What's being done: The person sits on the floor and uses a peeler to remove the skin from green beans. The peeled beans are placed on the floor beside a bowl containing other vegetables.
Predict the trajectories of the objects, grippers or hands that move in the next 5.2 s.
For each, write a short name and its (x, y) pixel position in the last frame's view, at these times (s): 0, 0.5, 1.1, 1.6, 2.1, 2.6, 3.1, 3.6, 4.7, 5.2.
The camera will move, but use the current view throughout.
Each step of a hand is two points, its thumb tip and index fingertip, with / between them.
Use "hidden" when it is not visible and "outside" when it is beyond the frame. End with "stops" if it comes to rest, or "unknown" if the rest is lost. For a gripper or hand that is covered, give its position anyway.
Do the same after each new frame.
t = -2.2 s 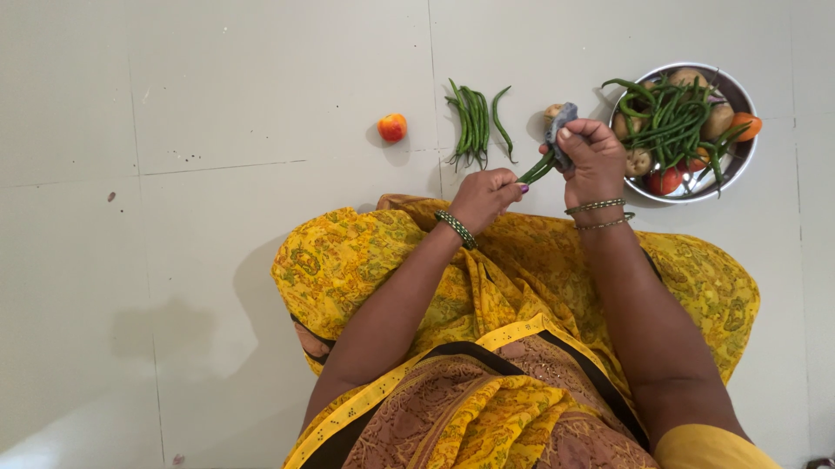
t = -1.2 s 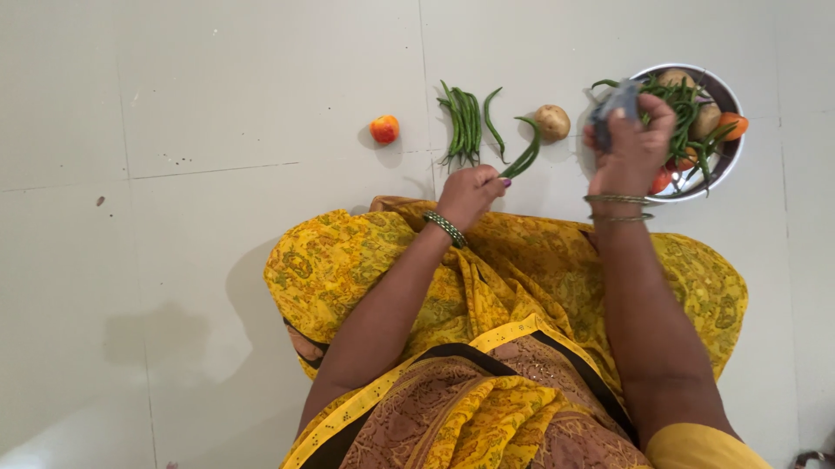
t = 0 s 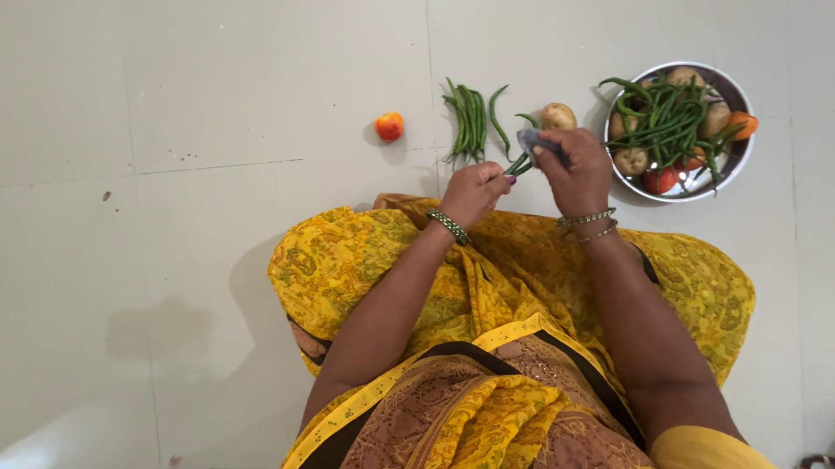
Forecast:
small grey-blue cloth: (538, 145) (525, 153) (532, 146) (519, 155) (514, 160) (538, 157) (511, 160) (516, 159) (540, 140) (538, 141)
small bunch of curved green beans: (527, 154) (522, 141) (522, 153) (523, 136) (517, 133) (520, 136) (511, 130) (512, 131) (533, 168) (534, 170)
left hand: (510, 177)/(502, 194) (507, 177)/(498, 193) (505, 175)/(500, 192) (502, 173)/(500, 189) (498, 169)/(499, 186) (502, 167)/(501, 185) (495, 161)/(497, 181) (501, 166)/(501, 184) (512, 190)/(505, 208) (512, 193)/(495, 201)
right hand: (538, 150)/(543, 135) (524, 159)/(528, 143) (530, 152)/(535, 138) (520, 163)/(524, 147) (514, 168)/(520, 153) (529, 157)/(535, 144) (515, 172)/(519, 157) (520, 163)/(520, 149) (546, 145)/(547, 130) (541, 146)/(543, 132)

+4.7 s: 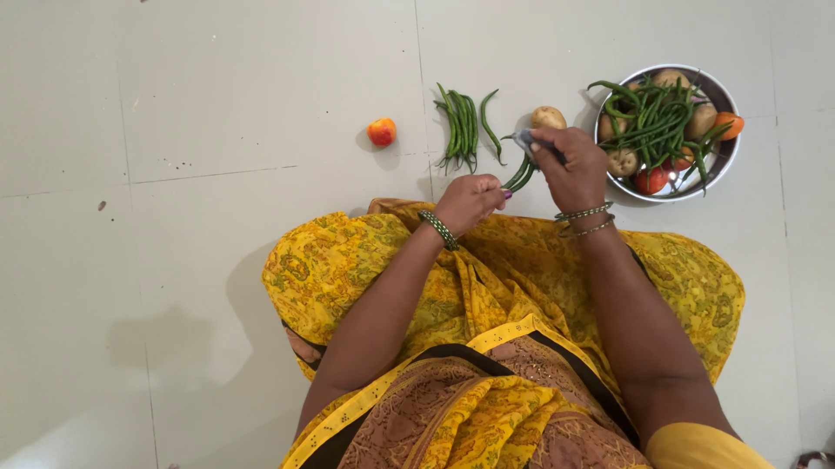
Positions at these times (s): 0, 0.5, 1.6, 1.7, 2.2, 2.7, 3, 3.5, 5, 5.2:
small grey-blue cloth: (531, 143) (529, 144) (499, 165) (514, 155) (515, 157) (740, 98) (772, 109) (743, 105) hidden hidden
small bunch of curved green beans: (524, 171) (526, 173) (511, 140) (511, 143) (512, 143) (459, 136) (454, 128) (453, 120) hidden hidden
left hand: (505, 193)/(498, 210) (505, 195)/(488, 204) (492, 178)/(490, 192) (496, 181)/(492, 198) (498, 184)/(493, 200) (463, 170)/(459, 186) (458, 158)/(456, 175) (459, 141)/(460, 156) (434, 141)/(422, 167) (446, 145)/(426, 168)
right hand: (536, 147)/(537, 133) (532, 148)/(533, 135) (506, 173)/(507, 155) (516, 160)/(517, 145) (515, 160)/(515, 146) (748, 108)/(760, 92) (785, 110)/(796, 100) (753, 103)/(763, 94) (642, 152)/(641, 128) (640, 151)/(639, 133)

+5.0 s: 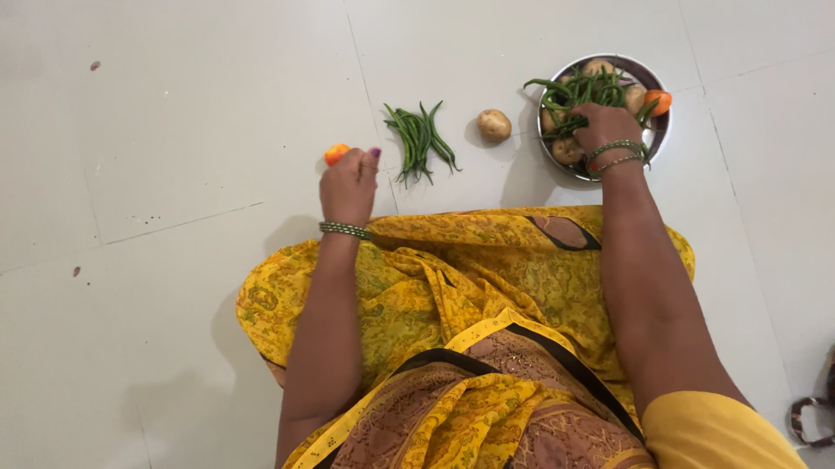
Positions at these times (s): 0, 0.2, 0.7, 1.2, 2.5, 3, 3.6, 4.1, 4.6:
small grey-blue cloth: hidden hidden hidden (650, 113) (491, 187) (487, 192) (464, 219) (459, 221) (482, 211)
small bunch of long green beans: hidden hidden (624, 81) (683, 81) (461, 166) (462, 177) (448, 214) (444, 192) (459, 183)
left hand: (376, 149)/(371, 175) (388, 151)/(376, 175) (397, 155)/(385, 174) (404, 156)/(394, 172) (430, 168)/(439, 161) (442, 176)/(439, 152) (455, 189)/(458, 174) (431, 163)/(429, 165) (445, 187)/(444, 174)
right hand: (579, 133)/(575, 112) (578, 133)/(574, 117) (629, 90)/(632, 85) (682, 86)/(680, 79) (485, 156)/(477, 150) (478, 164)/(472, 161) (450, 204)/(454, 197) (444, 198)/(445, 201) (462, 190)/(464, 194)

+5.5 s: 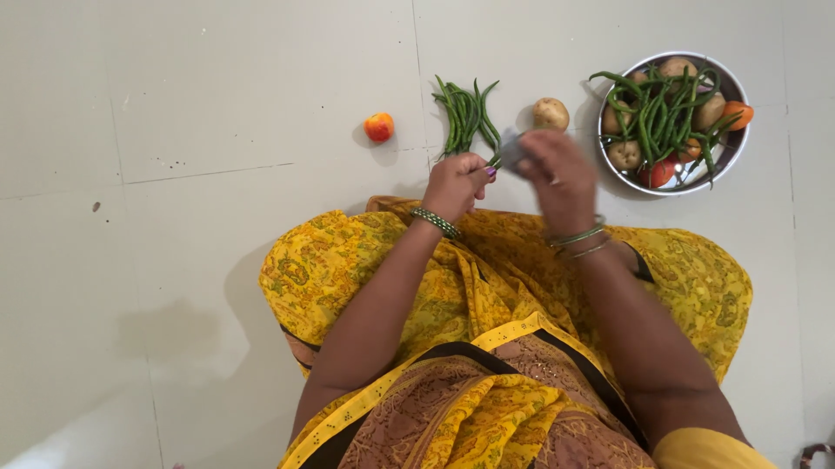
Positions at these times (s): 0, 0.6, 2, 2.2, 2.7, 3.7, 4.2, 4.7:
small grey-blue cloth: (514, 150) (496, 155) (521, 146) (501, 153) (587, 127) (511, 171) stops
small bunch of long green beans: (501, 159) (516, 143) (510, 159) (521, 142) (523, 139) (526, 148) stops
right hand: (517, 161)/(520, 138) (504, 172)/(498, 156) (527, 150)/(525, 135) (510, 166)/(507, 151) (596, 123)/(600, 106) (513, 176)/(512, 147) (514, 176)/(512, 150) (514, 174)/(514, 155)

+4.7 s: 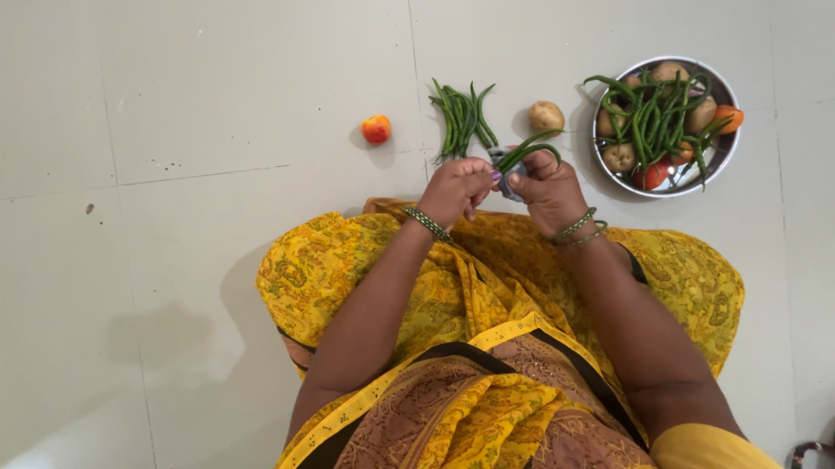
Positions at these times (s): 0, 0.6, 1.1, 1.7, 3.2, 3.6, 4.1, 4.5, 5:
small grey-blue cloth: (509, 175) (625, 142) (578, 219) (537, 192) (474, 148) (485, 149) (490, 141) (489, 140) (479, 145)
small bunch of long green beans: (523, 150) (475, 115) (462, 105) (471, 117) (495, 131) (496, 127) (482, 154) (482, 154) (493, 124)
left hand: (493, 172)/(491, 189) (459, 150)/(463, 165) (453, 141)/(458, 152) (450, 148)/(455, 165) (466, 165)/(469, 181) stops
right hand: (512, 176)/(512, 158) (621, 150)/(639, 126) (585, 230)/(580, 206) (542, 190)/(536, 178) (479, 166)/(475, 147) (488, 154)/(486, 139) (496, 146)/(492, 131) (497, 144)/(495, 130) (483, 152)/(481, 140)

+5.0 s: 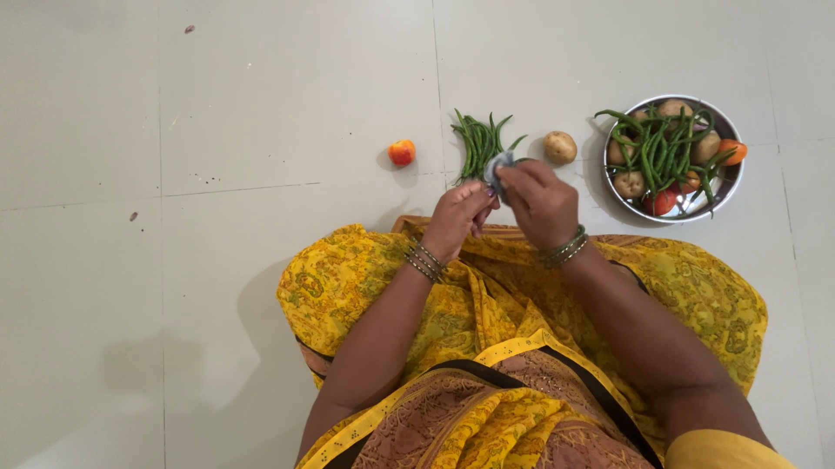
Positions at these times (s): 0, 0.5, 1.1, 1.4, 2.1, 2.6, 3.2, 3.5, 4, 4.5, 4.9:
small grey-blue cloth: (498, 171) (492, 173) (610, 131) (608, 128) (522, 172) (521, 170) (533, 163) (532, 166) (516, 183) (505, 190) (516, 181)
small bunch of long green beans: (511, 151) (511, 156) (453, 128) (455, 129) (489, 146) (499, 155) (500, 154) (495, 152) (519, 163) stops
left hand: (488, 190)/(491, 208) (484, 187)/(488, 202) (451, 166)/(461, 168) (452, 165)/(462, 172) (476, 179)/(484, 192) (485, 187)/(488, 202) (484, 184)/(490, 200) (481, 183)/(488, 197) (499, 202)/(498, 218) stops
right hand: (502, 177)/(500, 166) (498, 191)/(494, 177) (624, 128)/(623, 121) (620, 124)/(623, 118) (532, 166)/(531, 157) (528, 168)/(535, 155) (540, 162)/(545, 155) (539, 167)/(539, 157) (519, 169)/(522, 164) (507, 181)/(510, 176) (518, 170)/(519, 166)

